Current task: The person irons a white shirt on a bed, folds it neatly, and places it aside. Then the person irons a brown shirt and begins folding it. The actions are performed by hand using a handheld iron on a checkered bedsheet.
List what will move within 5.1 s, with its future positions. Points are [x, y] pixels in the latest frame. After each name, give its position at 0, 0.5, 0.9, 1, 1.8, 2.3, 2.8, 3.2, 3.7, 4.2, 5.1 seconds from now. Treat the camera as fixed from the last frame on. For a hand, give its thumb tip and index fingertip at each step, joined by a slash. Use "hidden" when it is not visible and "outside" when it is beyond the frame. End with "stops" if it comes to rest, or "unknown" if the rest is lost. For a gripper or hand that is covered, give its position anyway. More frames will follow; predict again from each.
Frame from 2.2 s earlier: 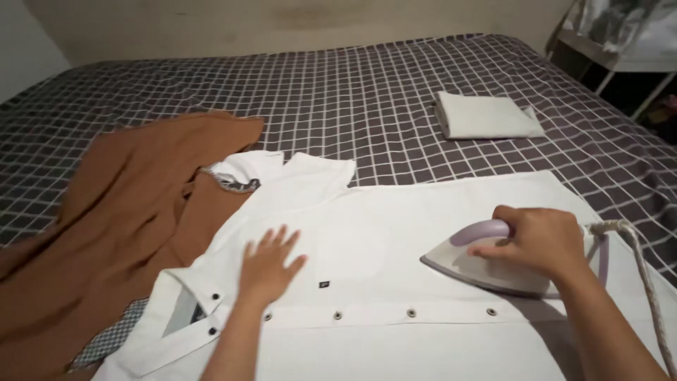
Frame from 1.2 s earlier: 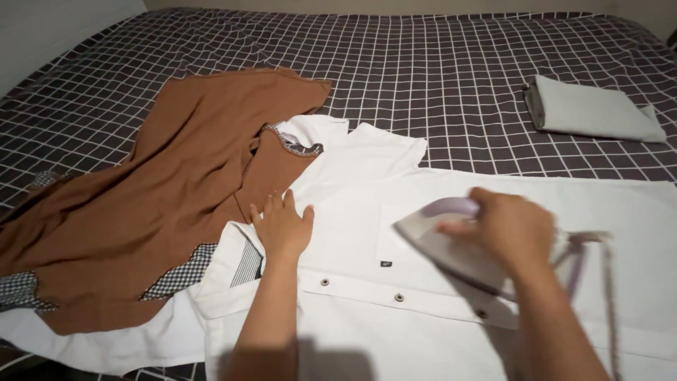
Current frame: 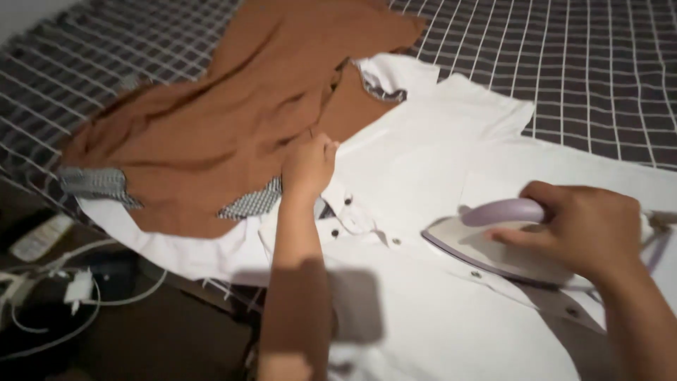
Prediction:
white and purple iron: [524, 243] [498, 215] [471, 228] [477, 219] [490, 232] [533, 244] [535, 237] [528, 243] [562, 242] [555, 234] [596, 237]
left hand: [335, 145]/[327, 152] [352, 171]/[354, 161] [360, 174]/[365, 172] [364, 193]/[371, 178] [336, 180]/[357, 170] [339, 183]/[355, 175] [344, 188]/[351, 172] [436, 276]/[438, 241] stops
right hand: [489, 236]/[522, 211] [448, 191]/[501, 184] [425, 217]/[468, 193] [432, 203]/[478, 192] [449, 213]/[486, 199] [480, 221]/[524, 210] [483, 212]/[530, 207] [476, 221]/[520, 214] [511, 202]/[553, 200] [521, 189]/[552, 190] [544, 191]/[594, 199]

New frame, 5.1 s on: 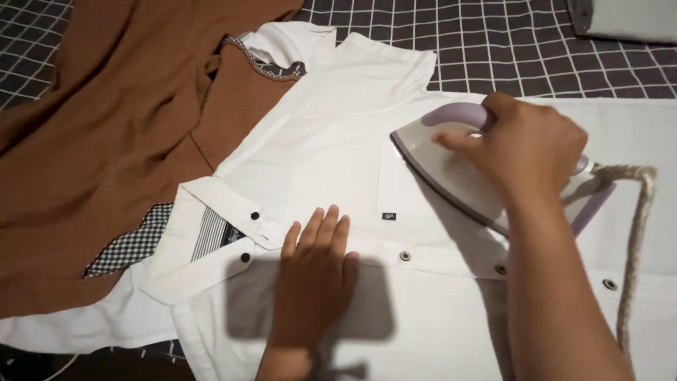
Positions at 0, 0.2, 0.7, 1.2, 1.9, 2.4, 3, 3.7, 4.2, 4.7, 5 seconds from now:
white and purple iron: [492, 167] [468, 176] [440, 181] [431, 193] [472, 166] [417, 183] [436, 184] [323, 161] [353, 184] [329, 142] [338, 159]
left hand: [353, 256]/[344, 218] [353, 257]/[346, 220] [356, 258]/[346, 219] [357, 257]/[346, 219] [352, 254]/[343, 216] [351, 256]/[341, 217] [331, 245]/[314, 207] [332, 241]/[300, 209] [334, 245]/[298, 212] stops
right hand: [437, 133]/[484, 129] [413, 148]/[453, 131] [394, 164]/[427, 140] [382, 184]/[416, 161] [417, 145]/[461, 115] [364, 175]/[409, 147] [403, 183]/[416, 150] [280, 154]/[316, 129] [310, 182]/[353, 153] [282, 123]/[319, 100] [295, 151]/[324, 128]

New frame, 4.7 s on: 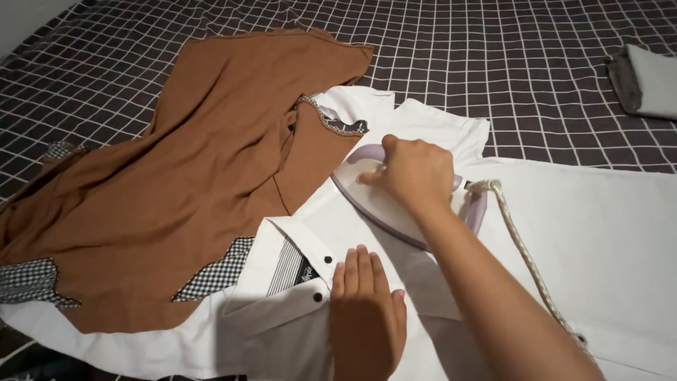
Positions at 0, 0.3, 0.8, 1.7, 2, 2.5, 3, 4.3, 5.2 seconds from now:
white and purple iron: [400, 198] [410, 214] [420, 221] [472, 240] [563, 217] [568, 233] [560, 268] [584, 257] [596, 265]
left hand: [402, 297]/[374, 256] [401, 296]/[376, 257] [400, 289]/[373, 253] [394, 291]/[379, 257] [396, 294]/[381, 257] [398, 289]/[380, 253] [374, 277]/[354, 243] [409, 202]/[392, 177] [411, 206]/[393, 180]
right hand: [361, 178]/[394, 161] [374, 203]/[399, 186] [378, 207]/[414, 188] [430, 233]/[466, 208] [528, 180]/[563, 177] [535, 207]/[556, 196] [540, 261]/[543, 231] [585, 228]/[574, 225] [598, 235]/[584, 227]

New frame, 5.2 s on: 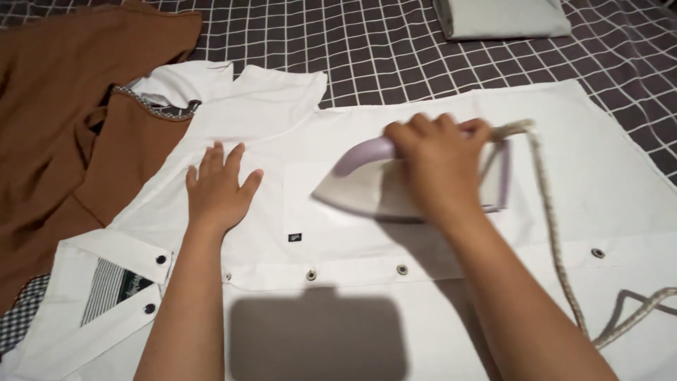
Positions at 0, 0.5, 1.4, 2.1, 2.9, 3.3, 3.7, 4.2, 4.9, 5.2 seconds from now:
white and purple iron: [408, 178] [422, 170] [411, 177] [367, 210] [408, 180] [376, 209] [498, 182] [389, 211] [413, 174] [410, 166]
left hand: [260, 173]/[240, 150] [260, 172]/[240, 150] [258, 174]/[237, 151] [269, 181]/[251, 151] [269, 180]/[252, 153] [268, 181]/[252, 155] [319, 212]/[317, 179] [309, 206]/[322, 179] [311, 207]/[313, 176] [311, 204]/[291, 168]
right hand: [404, 149]/[390, 145] [422, 142]/[403, 138] [414, 145]/[398, 142] [362, 190]/[355, 184] [409, 159]/[390, 138] [377, 198]/[359, 173] [502, 181]/[490, 141] [389, 206]/[365, 180] [395, 160]/[389, 129] [377, 156]/[395, 121]

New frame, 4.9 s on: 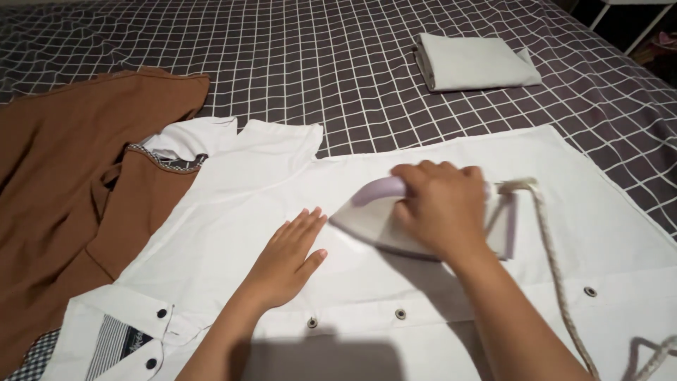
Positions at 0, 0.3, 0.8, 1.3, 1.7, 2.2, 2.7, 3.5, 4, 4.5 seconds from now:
white and purple iron: [419, 217] [417, 210] [452, 196] [354, 195] [351, 161] [295, 173] [308, 155] [300, 152] [320, 164] [403, 197]
left hand: [324, 249]/[325, 220] [324, 247]/[304, 212] [275, 222]/[254, 194] [250, 214]/[228, 199] [223, 211]/[197, 202] [211, 213]/[189, 198] [247, 204]/[234, 192] [253, 210]/[242, 192] [234, 211]/[240, 190] [234, 215]/[235, 196]
right hand: [402, 204]/[396, 176] [385, 201]/[400, 169] [404, 186]/[435, 159] [321, 192]/[339, 162] [320, 165]/[342, 131] [250, 166]/[283, 147] [273, 161]/[286, 127] [260, 152]/[287, 131] [280, 156]/[307, 141] [362, 185]/[389, 165]

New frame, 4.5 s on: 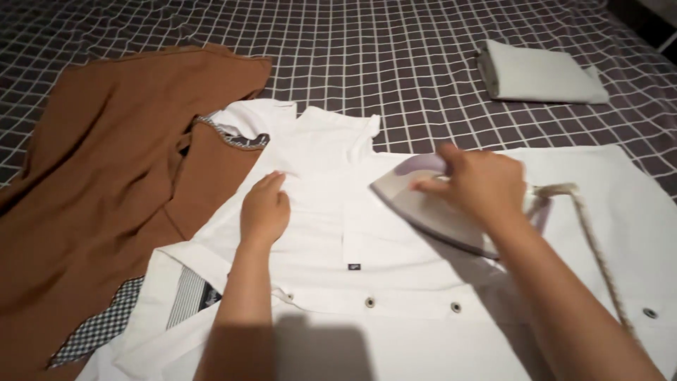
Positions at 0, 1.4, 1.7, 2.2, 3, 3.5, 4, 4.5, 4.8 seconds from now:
white and purple iron: [457, 203] [516, 230] [512, 237] [534, 241] [493, 246] [545, 232] [518, 249] [547, 240] [507, 255]
left hand: [281, 197]/[283, 178] [291, 196]/[286, 178] [285, 194]/[281, 175] [291, 197]/[287, 179] [291, 200]/[285, 181] [322, 212]/[313, 185] [366, 228]/[364, 199] stops
right hand: [417, 185]/[445, 170] [475, 225]/[497, 194] [479, 235]/[489, 199] [491, 225]/[511, 196] [449, 235]/[476, 216] [496, 216]/[534, 195] [479, 238]/[497, 210] [503, 222]/[530, 194] [468, 254]/[488, 228]

